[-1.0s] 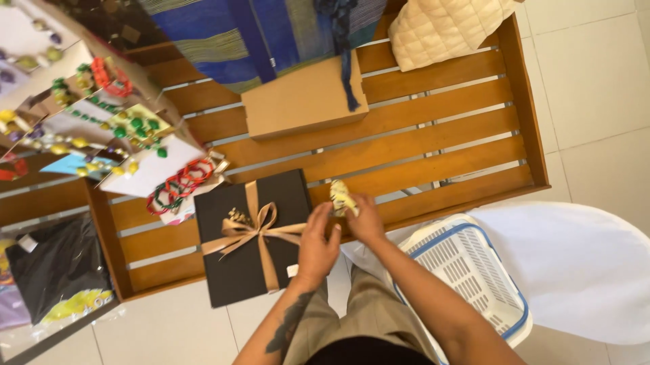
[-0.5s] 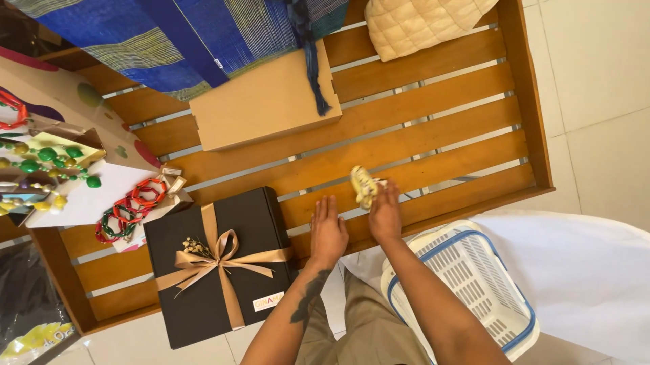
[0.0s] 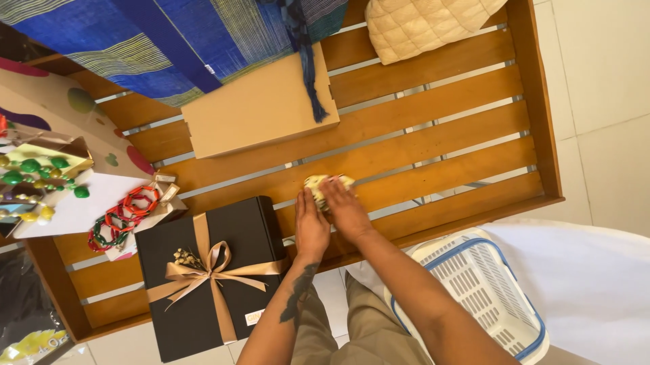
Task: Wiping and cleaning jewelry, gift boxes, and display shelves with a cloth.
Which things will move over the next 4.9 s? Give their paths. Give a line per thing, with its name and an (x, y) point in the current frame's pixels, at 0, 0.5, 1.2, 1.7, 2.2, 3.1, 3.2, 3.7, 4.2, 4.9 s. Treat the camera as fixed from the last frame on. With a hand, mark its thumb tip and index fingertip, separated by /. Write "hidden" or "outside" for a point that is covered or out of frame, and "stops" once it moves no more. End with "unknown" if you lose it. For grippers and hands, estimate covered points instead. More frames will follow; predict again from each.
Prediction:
yellow patterned cloth: (326, 189) (348, 164) (303, 186) (299, 228) (311, 224) (417, 147) (385, 144) (467, 120) (507, 135) (519, 175)
black gift box with gold ribbon: (213, 276) (213, 276) (213, 276) (222, 276) (231, 273) (306, 227) (309, 227) (323, 220) (385, 190) (439, 163)
left hand: (318, 209)/(307, 188) (335, 190)/(321, 174) (239, 241)/(218, 220) (159, 285)/(163, 282) (184, 296)/(185, 272) (250, 252)/(251, 231) (254, 252)/(255, 232) (268, 247)/(268, 230) (331, 213)/(327, 198) (396, 183)/(364, 164)
right hand: (333, 207)/(323, 183) (335, 188)/(339, 159) (310, 203)/(292, 180) (300, 220)/(296, 214) (314, 216)/(307, 212) (404, 150)/(420, 130) (389, 168)/(377, 144) (453, 132)/(478, 106) (503, 148)/(516, 129) (523, 183)/(531, 172)

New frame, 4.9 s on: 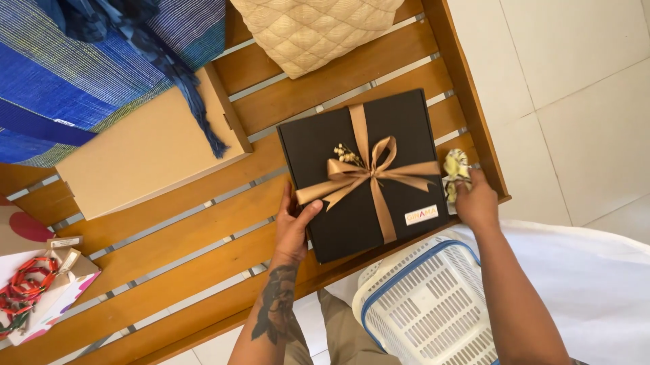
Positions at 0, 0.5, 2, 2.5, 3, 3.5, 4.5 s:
yellow patterned cloth: (456, 173) (475, 195) (197, 257) (168, 244) (183, 229) (217, 212) (216, 200)
black gift box with gold ribbon: (366, 174) (363, 154) (365, 141) stops
left hand: (319, 204)/(292, 183) (315, 187)/(298, 175) (175, 283)/(166, 265) (161, 275)/(145, 249) (178, 261)/(164, 237) (210, 239)/(201, 213) (214, 231)/(203, 205)
right hand: (460, 183)/(468, 169) (490, 195)/(486, 186) (197, 289)/(183, 264) (171, 270)/(155, 247) (183, 265)/(167, 239) (215, 245)/(200, 213) (219, 232)/(199, 205)

